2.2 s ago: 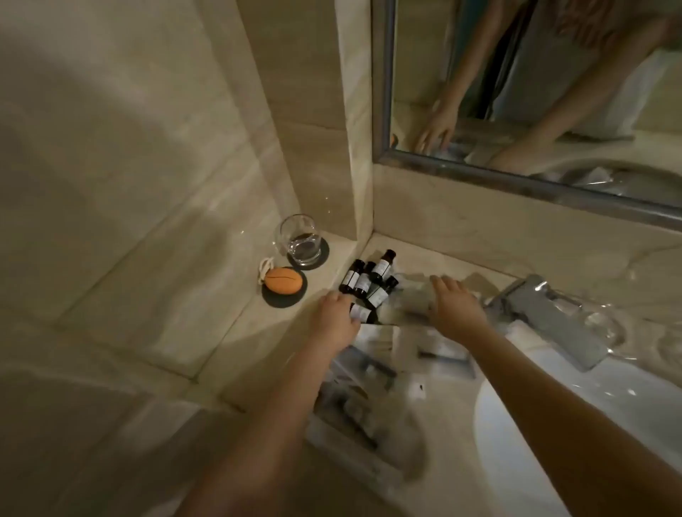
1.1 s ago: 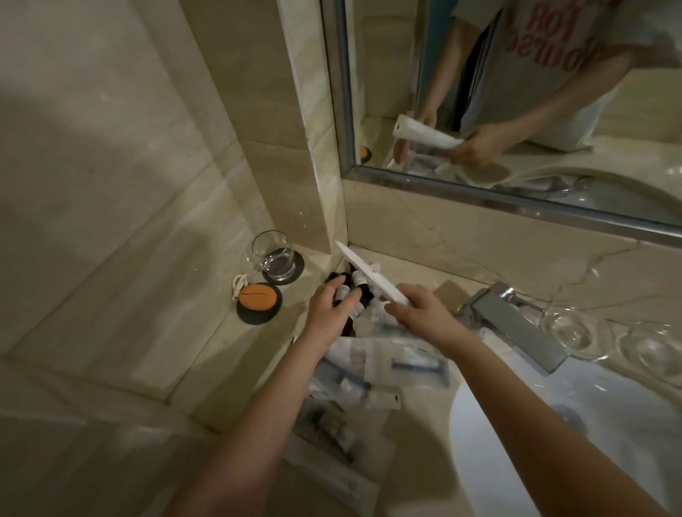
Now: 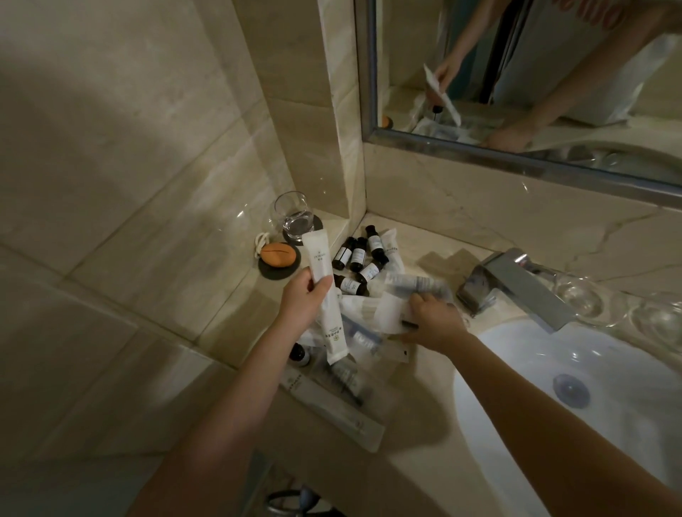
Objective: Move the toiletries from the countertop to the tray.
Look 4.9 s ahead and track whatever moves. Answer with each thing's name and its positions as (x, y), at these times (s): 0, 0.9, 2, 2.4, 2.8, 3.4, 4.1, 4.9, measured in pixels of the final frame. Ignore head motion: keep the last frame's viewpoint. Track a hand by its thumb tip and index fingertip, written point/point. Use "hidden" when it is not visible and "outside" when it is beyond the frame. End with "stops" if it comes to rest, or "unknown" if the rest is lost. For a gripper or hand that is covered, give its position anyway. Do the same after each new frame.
long white sachet: (326, 296) (369, 304) outside outside outside outside outside outside
translucent razor packet: (396, 316) (442, 292) outside outside outside outside outside outside
left hand: (329, 274)/(329, 271) (378, 279)/(379, 273) outside outside outside outside outside outside
right hand: (395, 335)/(412, 303) (418, 296)/(438, 280) outside outside outside outside outside outside

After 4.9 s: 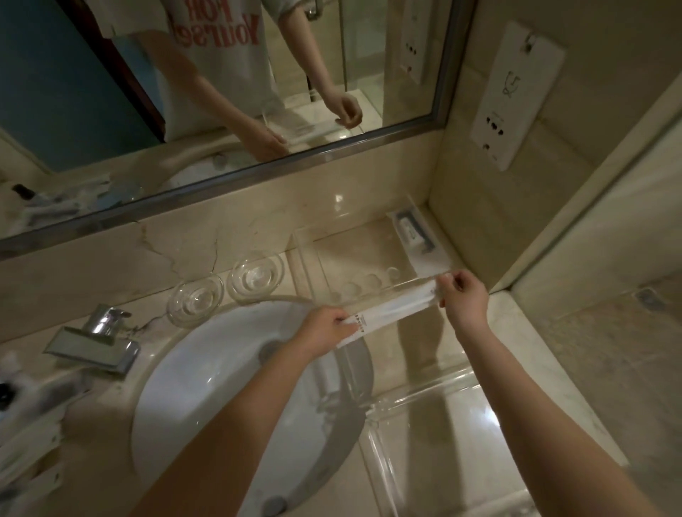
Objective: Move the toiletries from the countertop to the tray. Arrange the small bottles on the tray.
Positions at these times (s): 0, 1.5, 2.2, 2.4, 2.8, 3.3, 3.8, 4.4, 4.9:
small dark bottle with white label: hidden hidden outside outside outside outside outside outside (165, 378)
small dark bottle with white label: outside outside outside outside outside outside outside (37, 415) (251, 343)
left hand: (356, 324)/(353, 323) (338, 341)/(329, 336) (75, 493)/(66, 469) outside outside outside outside outside (164, 366)/(156, 366)
right hand: (443, 280)/(444, 290) (392, 335)/(389, 305) (140, 466)/(134, 428) outside/(56, 482) outside outside outside outside (224, 360)/(228, 340)

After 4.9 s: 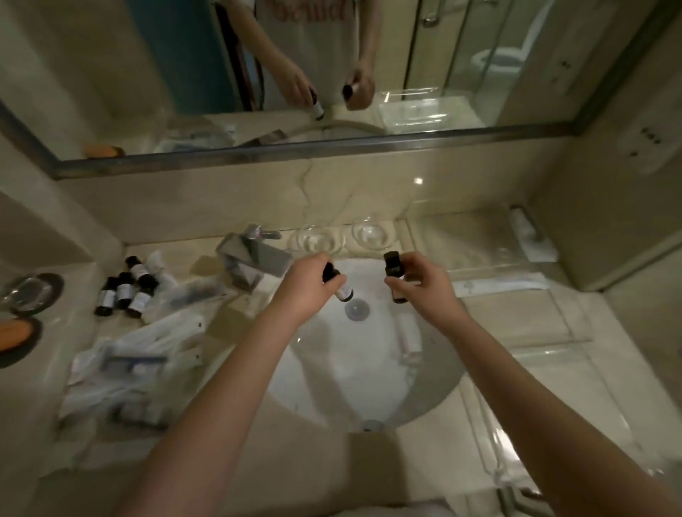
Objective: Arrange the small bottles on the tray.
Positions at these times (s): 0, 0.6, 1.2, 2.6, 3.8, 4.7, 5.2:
small dark bottle with white label: (339, 284) (445, 230) (450, 219) (465, 197) (509, 184) stops
small dark bottle with white label: (395, 277) (484, 227) (481, 218) (499, 194) (524, 184) stops
left hand: (341, 273)/(329, 274) (450, 224)/(440, 219) (453, 216)/(452, 191) (468, 191)/(460, 190) (509, 176)/(504, 178) (399, 249)/(383, 232) (229, 326)/(216, 316)
right hand: (388, 280)/(391, 266) (479, 229)/(486, 216) (486, 213)/(487, 191) (506, 190)/(499, 181) (529, 181)/(523, 176) (441, 245)/(440, 219) (262, 315)/(259, 292)

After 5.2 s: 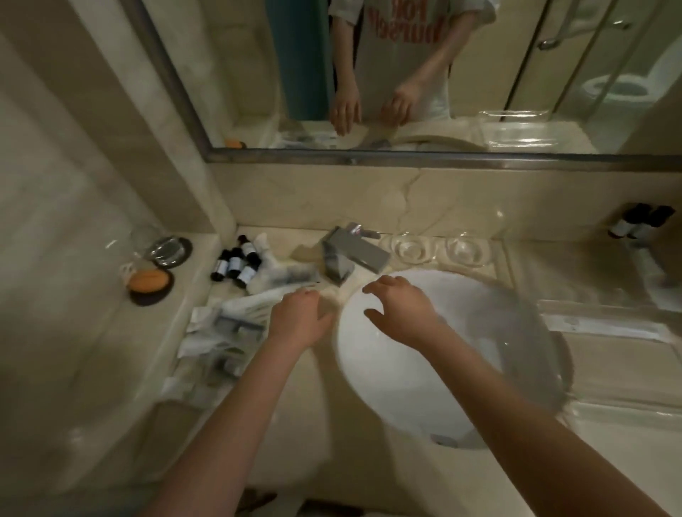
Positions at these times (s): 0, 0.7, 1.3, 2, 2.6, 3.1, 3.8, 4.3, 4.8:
small dark bottle with white label: (246, 274) (246, 274) (228, 261) (204, 246) (275, 241) (461, 255) (568, 234) (569, 234) (576, 231)
small dark bottle with white label: (248, 249) (248, 249) (245, 246) (248, 244) (321, 239) (518, 261) (603, 241) (597, 237) (597, 237)
left hand: (330, 310)/(317, 299) (240, 262)/(231, 262) (233, 260)/(223, 258) (213, 250)/(206, 246) (285, 247)/(276, 237) (463, 266)/(455, 249) (570, 246)/(559, 228) (573, 245)/(558, 220) (572, 231)/(568, 221)
right hand: (365, 305)/(362, 283) (262, 252)/(260, 240) (250, 239)/(252, 236) (239, 242)/(248, 237) (314, 243)/(315, 227) (512, 255)/(519, 244) (602, 235)/(602, 226) (615, 234)/(612, 215) (637, 212)/(630, 215)

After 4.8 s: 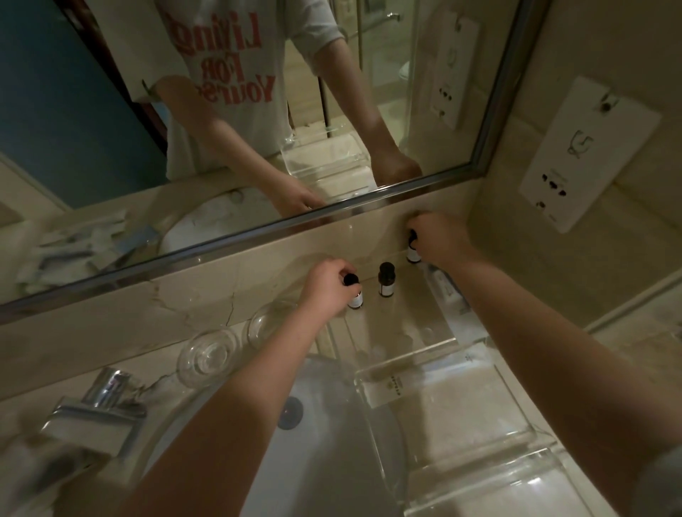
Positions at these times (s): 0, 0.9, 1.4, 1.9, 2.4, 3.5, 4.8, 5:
small dark bottle with white label: (354, 291) (354, 289) (361, 266) (366, 262) (365, 263) stops
small dark bottle with white label: (387, 280) (386, 278) (385, 258) stops
left hand: (358, 285)/(354, 270) (353, 285)/(353, 273) (361, 259)/(358, 258) (362, 254)/(361, 261) (361, 252)/(362, 256) (247, 374)/(229, 346) outside outside
right hand: (416, 237)/(412, 240) (391, 269)/(378, 261) (390, 245)/(379, 243) (391, 243)/(381, 240) (390, 244)/(380, 241) (295, 364)/(299, 320) outside outside

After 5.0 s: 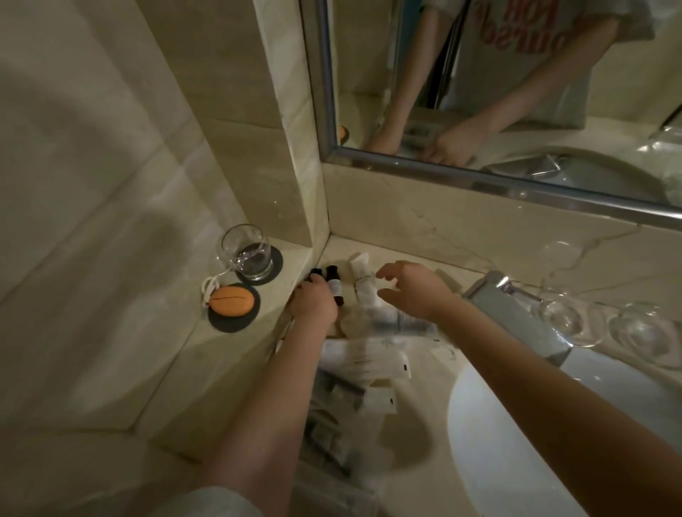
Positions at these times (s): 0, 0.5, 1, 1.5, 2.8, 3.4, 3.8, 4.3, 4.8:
small dark bottle with white label: (315, 279) (368, 271) (407, 263) (427, 274) outside outside outside outside outside
small dark bottle with white label: (335, 286) (338, 281) (341, 276) (345, 270) outside outside outside outside outside
left hand: (328, 297)/(311, 278) (370, 280)/(364, 266) (343, 274)/(321, 269) (353, 270)/(345, 263) outside outside outside outside outside
right hand: (378, 288)/(376, 272) (381, 247)/(379, 254) (400, 257)/(405, 247) (431, 269)/(427, 255) outside outside outside outside outside

